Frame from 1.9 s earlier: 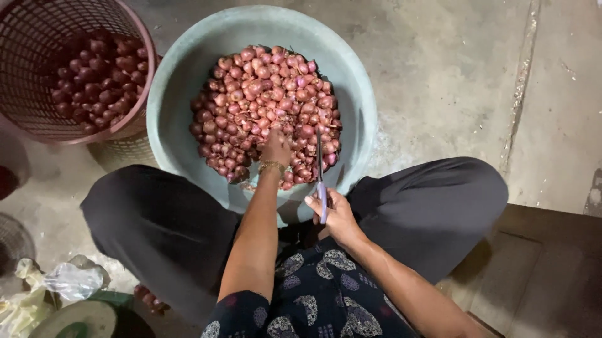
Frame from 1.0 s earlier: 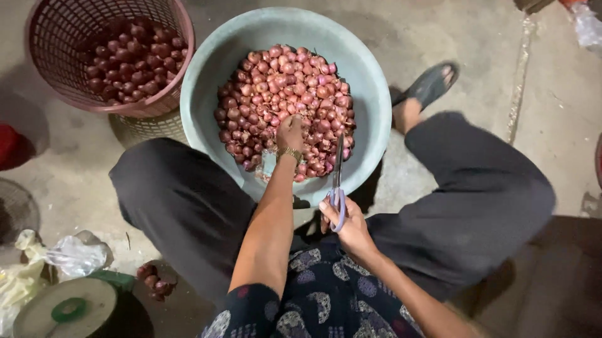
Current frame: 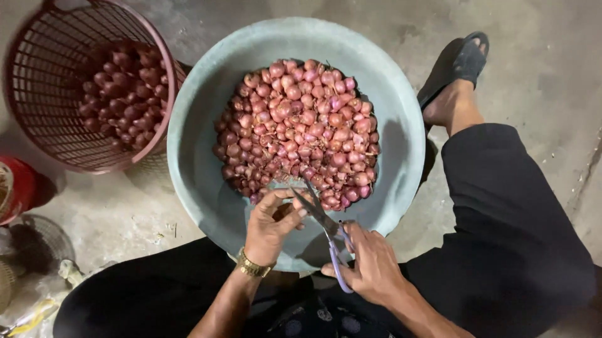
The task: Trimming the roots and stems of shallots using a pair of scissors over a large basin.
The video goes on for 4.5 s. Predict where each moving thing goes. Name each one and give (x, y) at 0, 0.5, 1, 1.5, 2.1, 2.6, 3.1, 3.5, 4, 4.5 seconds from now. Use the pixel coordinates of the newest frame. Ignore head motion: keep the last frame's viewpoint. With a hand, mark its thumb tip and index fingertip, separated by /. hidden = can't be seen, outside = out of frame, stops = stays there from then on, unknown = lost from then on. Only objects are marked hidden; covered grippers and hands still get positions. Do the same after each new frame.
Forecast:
pale red shallot: (296, 202) (284, 195) (286, 202) (291, 204) (294, 208) (295, 202) hidden hidden hidden hidden
small pinkish-red shallot: hidden hidden hidden hidden hidden hidden hidden hidden (280, 187) (292, 210)
left hand: (303, 214)/(297, 195) (282, 205)/(276, 189) (278, 204)/(279, 190) (284, 208)/(281, 196) (303, 218)/(291, 200) (295, 208)/(289, 196) (247, 172)/(241, 157) (252, 189)/(250, 181) (275, 191)/(276, 172) (290, 217)/(287, 203)
right hand: (323, 270)/(343, 239) (327, 255)/(340, 255) (323, 278)/(337, 243) (327, 256)/(338, 253) (319, 268)/(335, 237) (323, 256)/(336, 263) (325, 248)/(332, 252) (320, 251)/(333, 254) (324, 265)/(328, 250) (319, 270)/(332, 257)

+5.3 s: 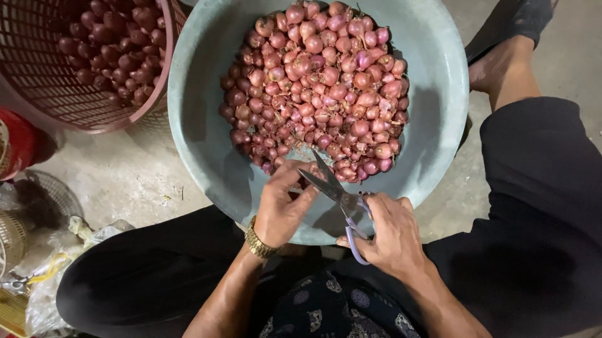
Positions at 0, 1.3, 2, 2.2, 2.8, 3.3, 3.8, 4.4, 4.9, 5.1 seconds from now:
scissors with purple handles: (344, 201) (398, 188) (401, 195) (399, 195) (402, 192) (404, 189) (411, 188) (419, 178) (408, 182) (415, 184)
small pinkish-red shallot: (305, 182) (344, 199) (353, 204) (357, 209) (356, 210) (355, 211) (359, 212) (359, 199) (358, 198) (361, 204)
left hand: (322, 190)/(324, 175) (335, 193)/(346, 191) (356, 209)/(361, 191) (357, 212)/(364, 196) (352, 212)/(363, 195) (350, 210)/(362, 193) (354, 209)/(367, 195) (356, 206)/(363, 189) (358, 206)/(368, 182) (357, 209)/(368, 189)
right hand: (337, 243)/(360, 207) (353, 219)/(366, 201) (364, 211)/(374, 204) (365, 213)/(374, 208) (361, 219)/(374, 211) (362, 221)/(373, 207) (367, 216)/(376, 206) (369, 204)/(378, 196) (367, 206)/(382, 194) (371, 205)/(383, 196)

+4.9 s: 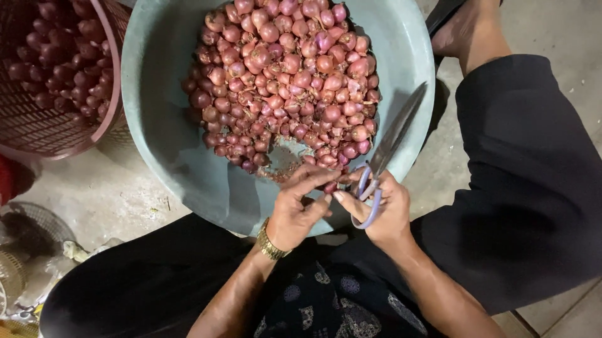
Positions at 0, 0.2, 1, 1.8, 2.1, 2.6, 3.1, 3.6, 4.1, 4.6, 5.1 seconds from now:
scissors with purple handles: (379, 164) (387, 165) (384, 164) (378, 161) (383, 159) (392, 158) (383, 162) (392, 156) (381, 158) (384, 160) (365, 176)
left hand: (329, 196)/(337, 170) (329, 199)/(337, 177) (331, 203)/(344, 183) (331, 203)/(344, 185) (329, 200)/(338, 186) (321, 189)/(324, 169) (333, 197)/(337, 179) (335, 196)/(337, 180) (337, 197)/(348, 178) (326, 191)/(331, 168) (328, 190)/(331, 162)
right hand: (342, 194)/(355, 180) (346, 192)/(357, 182) (344, 194)/(357, 180) (342, 197)/(355, 183) (345, 192)/(356, 180) (345, 196)/(362, 174) (341, 195)/(357, 179) (352, 186)/(363, 175) (348, 195)/(359, 181) (342, 197)/(356, 178) (331, 206)/(341, 192)

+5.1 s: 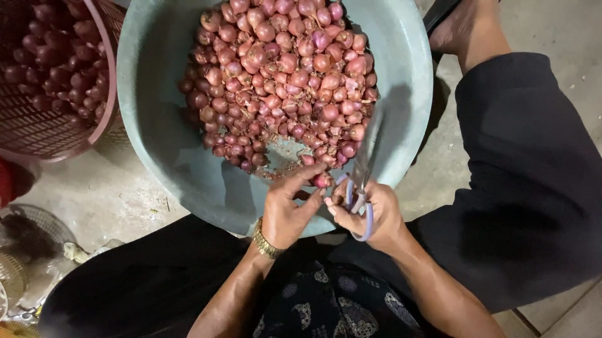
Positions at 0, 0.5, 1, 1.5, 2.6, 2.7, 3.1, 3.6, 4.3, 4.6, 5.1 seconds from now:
scissors with purple handles: (361, 176) (375, 169) (383, 161) (376, 158) (319, 191) (318, 189) (321, 194) (331, 174) (333, 171) (329, 174) (309, 191)
small pinkish-red shallot: (322, 180) (326, 188) (325, 186) (333, 195) (278, 168) (280, 168) (288, 169) (249, 148) hidden hidden hidden
small red shallot: hidden hidden hidden hidden hidden hidden hidden hidden hidden (260, 121) (268, 162)
left hand: (323, 191)/(325, 162) (327, 192)/(332, 178) (324, 191)/(330, 176) (336, 200)/(339, 188) (284, 174)/(274, 152) (288, 176)/(278, 156) (297, 177)/(285, 163) (246, 154)/(240, 134) (262, 138)/(260, 129) (264, 124)/(263, 118) (275, 179)/(267, 149)
right hand: (327, 206)/(337, 192) (335, 193)/(347, 185) (336, 195)/(351, 180) (345, 189)/(355, 178) (310, 227)/(335, 200) (308, 228)/(333, 200) (314, 223)/(330, 211) (328, 203)/(330, 200) (325, 196)/(332, 202) (322, 199)/(329, 202) (306, 234)/(322, 199)

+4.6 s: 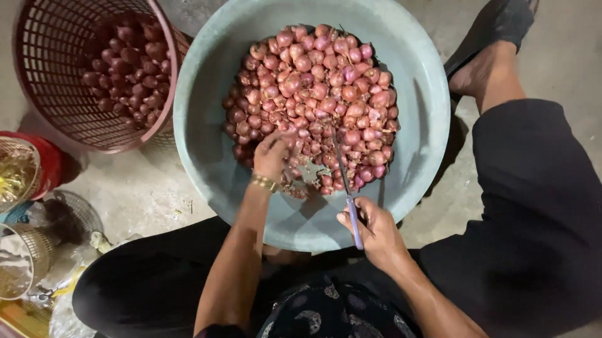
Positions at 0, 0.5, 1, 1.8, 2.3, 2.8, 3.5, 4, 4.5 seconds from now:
scissors with purple handles: (348, 192) (328, 207) (328, 209) (337, 206) stops
small red shallot: (287, 139) (295, 174) (298, 189) (296, 176) (300, 181) (301, 179) (296, 181) stops
left hand: (291, 142)/(290, 137) (300, 190)/(295, 162) (308, 199)/(299, 195) (293, 184)/(296, 165) (304, 193)/(302, 170) (304, 188)/(299, 170) (295, 177)/(303, 169) (291, 173)/(297, 179) (290, 171)/(294, 177)
right hand: (340, 215)/(346, 220) (322, 247)/(339, 216) (324, 239)/(340, 232) (333, 244)/(341, 227) (326, 243)/(340, 221) (328, 236)/(344, 228) (329, 232)/(347, 219) (321, 237)/(345, 209) (323, 237)/(343, 215)

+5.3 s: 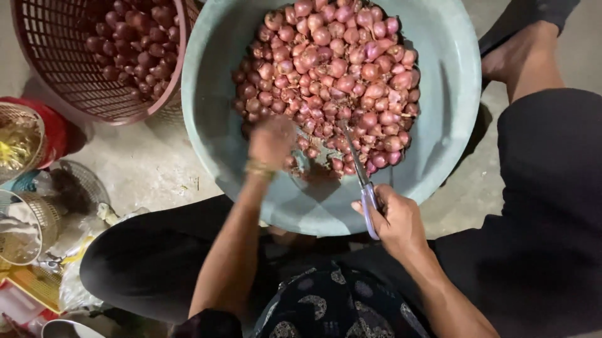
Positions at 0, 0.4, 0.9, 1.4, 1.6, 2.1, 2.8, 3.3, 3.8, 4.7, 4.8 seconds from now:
scissors with purple handles: (362, 178) (361, 179) (356, 183) (352, 194) (352, 193) (351, 192) (357, 191) (354, 192) (351, 196) (360, 185) (360, 185)
coppery red shallot: hidden hidden (295, 125) (314, 156) (309, 152) (318, 162) (329, 163) (327, 161) hidden hidden hidden
purple shallot: hidden hidden hidden (307, 184) (303, 179) (319, 192) (327, 197) (321, 194) (316, 190) (314, 145) (317, 145)
left hand: (285, 127)/(285, 124) (294, 170)/(290, 171) (307, 136)/(305, 118) (314, 164)/(321, 151) (301, 150)/(313, 152) (316, 159)/(335, 156) (326, 168)/(338, 155) (326, 171)/(330, 155) (322, 164)/(330, 175) (311, 149)/(319, 129) (313, 153)/(322, 127)
right hand: (355, 205)/(370, 207) (353, 206)/(367, 205) (351, 211)/(366, 208) (342, 231)/(358, 209) (343, 229)/(358, 208) (333, 231)/(364, 203) (347, 224)/(366, 215) (347, 223)/(365, 217) (350, 231)/(368, 205) (357, 216)/(363, 208) (358, 224)/(364, 206)

